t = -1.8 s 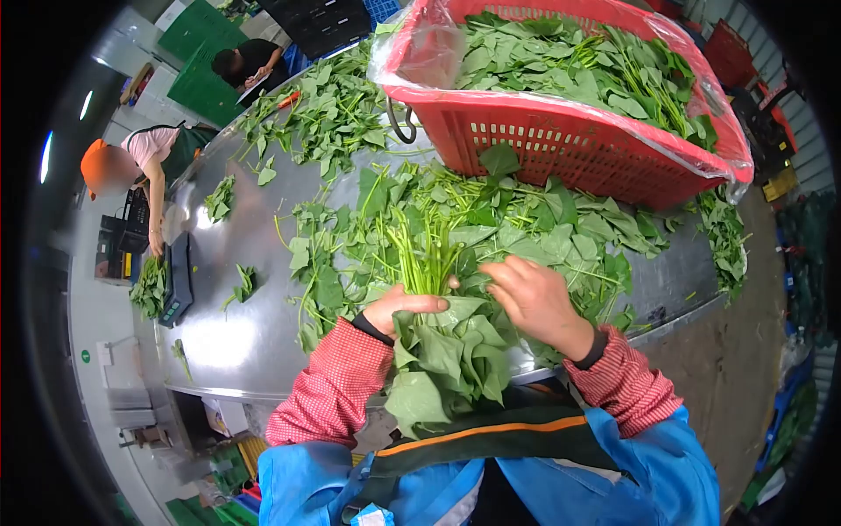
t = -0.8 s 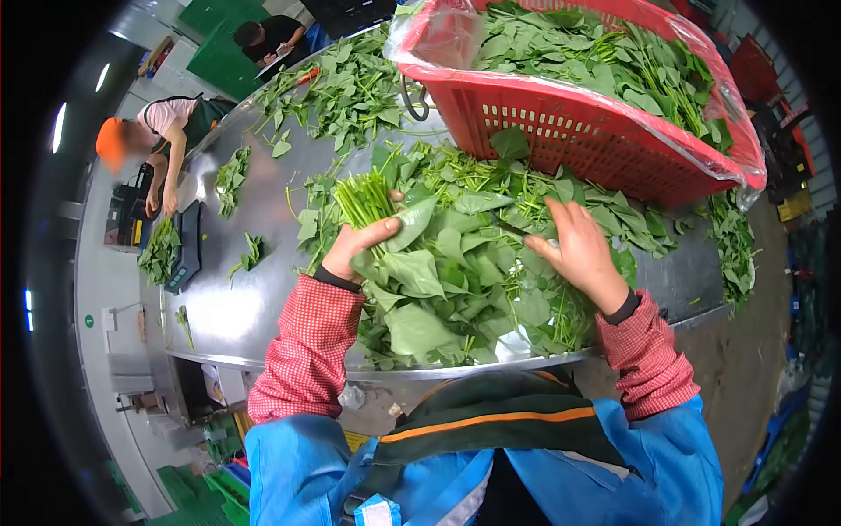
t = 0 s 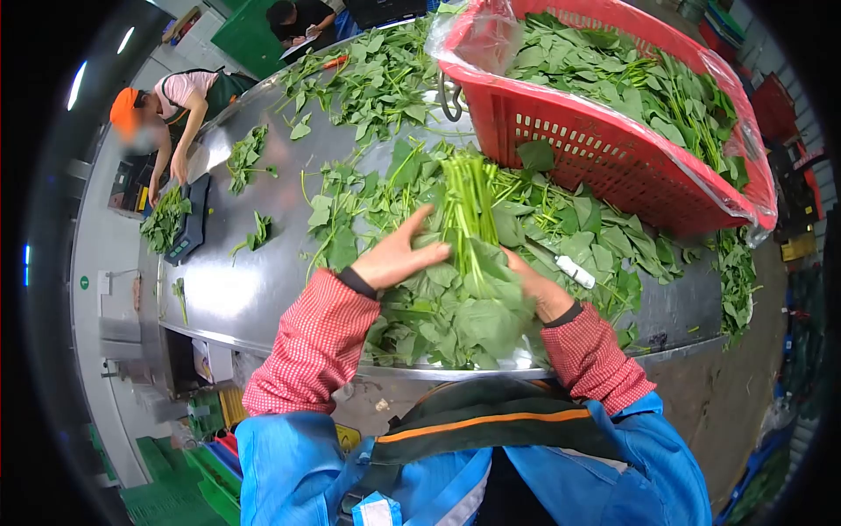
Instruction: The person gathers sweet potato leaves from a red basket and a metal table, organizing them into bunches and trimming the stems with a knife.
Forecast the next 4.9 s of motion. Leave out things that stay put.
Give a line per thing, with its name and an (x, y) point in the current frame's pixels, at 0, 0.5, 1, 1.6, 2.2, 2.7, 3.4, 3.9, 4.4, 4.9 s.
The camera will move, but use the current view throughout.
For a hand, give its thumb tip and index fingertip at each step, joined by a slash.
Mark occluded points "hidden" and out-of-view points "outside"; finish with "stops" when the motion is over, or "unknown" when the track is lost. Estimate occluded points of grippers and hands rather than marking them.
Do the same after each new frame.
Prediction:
bunch of sweet potato leaves: (476, 263) (437, 242) (398, 239) (354, 259) (367, 281) (353, 285) (367, 283) (361, 291) (322, 287) (339, 300)
left hand: (450, 251)/(426, 207) (455, 295)/(398, 234) (366, 279)/(354, 223) (364, 317)/(344, 272) (369, 345)/(368, 309) (352, 337)/(363, 299) (359, 341)/(371, 311) (360, 343)/(374, 312) (307, 320)/(329, 294) (347, 345)/(361, 315)
right hand: (476, 272)/(466, 244) (459, 277)/(444, 249) (461, 304)/(466, 282) (491, 194)/(487, 192) (475, 178)/(467, 193) (442, 211)/(439, 245) (454, 216)/(446, 215) (552, 136)/(539, 148) (439, 262)/(429, 274) (487, 169)/(487, 194)

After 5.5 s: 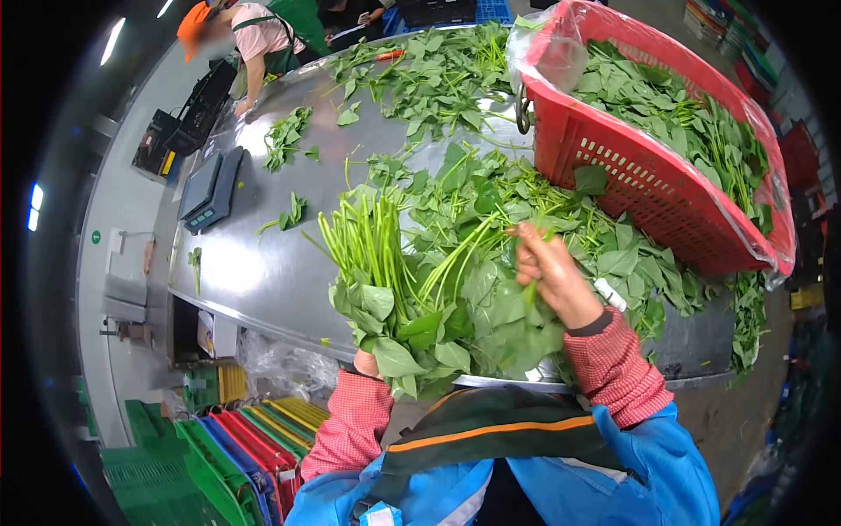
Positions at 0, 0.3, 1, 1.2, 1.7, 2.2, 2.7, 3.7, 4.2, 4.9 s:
bunch of sweet potato leaves: (394, 296) (394, 295) (400, 299) (424, 297) (411, 294) (404, 296) (435, 298) (410, 302) (423, 299) (433, 294)
left hand: (374, 330)/(398, 307) (368, 328)/(390, 307) (396, 349)/(411, 323) (417, 346)/(418, 312) (414, 338)/(407, 306) (409, 340)/(404, 309) (430, 349)/(427, 314) (400, 345)/(406, 325) (403, 349)/(415, 315) (414, 351)/(416, 321)
right hand: (521, 221)/(519, 238) (498, 245)/(503, 245) (557, 191)/(542, 202) (486, 238)/(489, 245) (508, 246)/(505, 250) (552, 248)/(550, 246) (459, 258)/(471, 257) (546, 209)/(557, 198) (468, 233)/(472, 248) (469, 229)/(475, 237)

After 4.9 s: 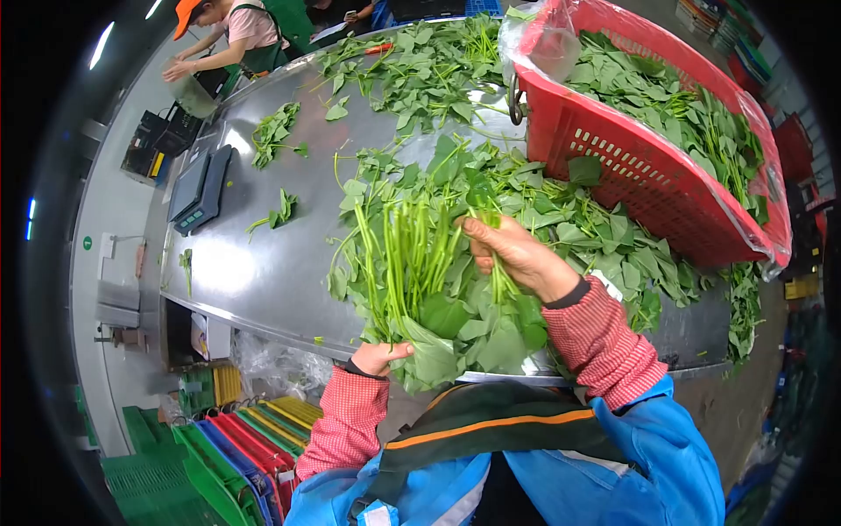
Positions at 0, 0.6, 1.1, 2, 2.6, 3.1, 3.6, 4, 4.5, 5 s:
bunch of sweet potato leaves: (427, 289) (418, 289) (442, 288) (448, 288) (436, 290) (448, 285) (413, 293) (457, 288) (410, 297) (485, 290)
left hand: (409, 348)/(410, 317) (399, 329)/(400, 302) (415, 338)/(412, 303) (418, 348)/(408, 304) (414, 346)/(413, 309) (417, 353)/(415, 312) (399, 346)/(394, 316) (415, 343)/(412, 310) (388, 343)/(389, 322) (401, 338)/(397, 308)
right hand: (463, 222)/(469, 231) (552, 183)/(545, 188) (477, 221)/(483, 223) (484, 238)/(485, 230) (500, 222)/(507, 196) (465, 259)/(465, 247) (526, 192)/(541, 170) (473, 241)/(475, 241) (499, 224)/(502, 206) (531, 194)/(533, 201)

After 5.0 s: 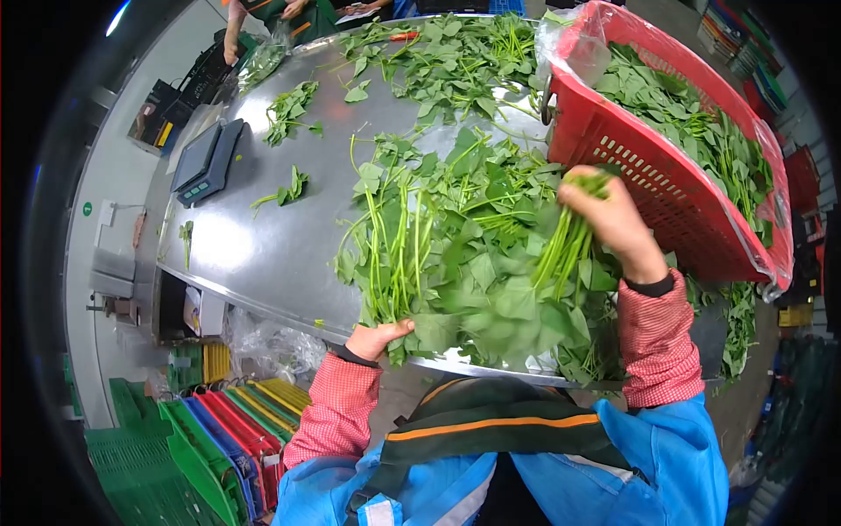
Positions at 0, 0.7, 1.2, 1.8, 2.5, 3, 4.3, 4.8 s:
bunch of sweet potato leaves: (506, 283) (508, 257) (480, 276) (476, 267) (518, 290) (492, 283) (504, 295) (492, 296)
left hand: (413, 326)/(410, 295) (424, 324)/(421, 288) (439, 327)/(436, 288) (440, 332)/(435, 290) (430, 331)/(423, 291) (448, 322)/(448, 286) (454, 278)/(457, 257) (433, 262)/(439, 254)
right hand: (563, 193)/(563, 199) (510, 228)/(521, 214) (464, 250)/(471, 218) (470, 270)/(475, 246) (507, 234)/(503, 221) (482, 219)/(489, 220) (471, 229)/(477, 232) (467, 234)/(469, 206)

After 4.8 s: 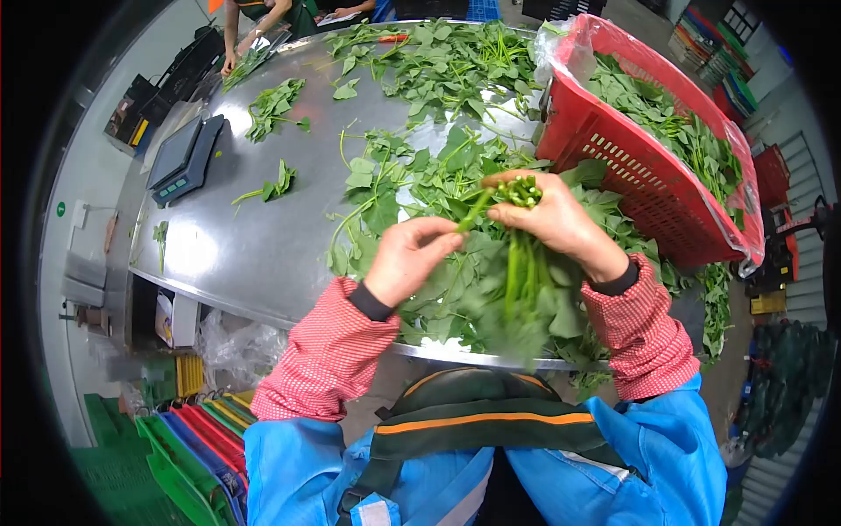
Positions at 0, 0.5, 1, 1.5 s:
bunch of sweet potato leaves: (515, 270) (476, 167) (423, 261) (422, 269)
left hand: (454, 240)/(458, 234) (407, 223)/(455, 241) (429, 285)/(453, 295) (448, 320)/(462, 311)
right hand: (495, 209)/(494, 185) (483, 176)/(495, 160) (450, 316)/(466, 284) (439, 251)/(450, 239)

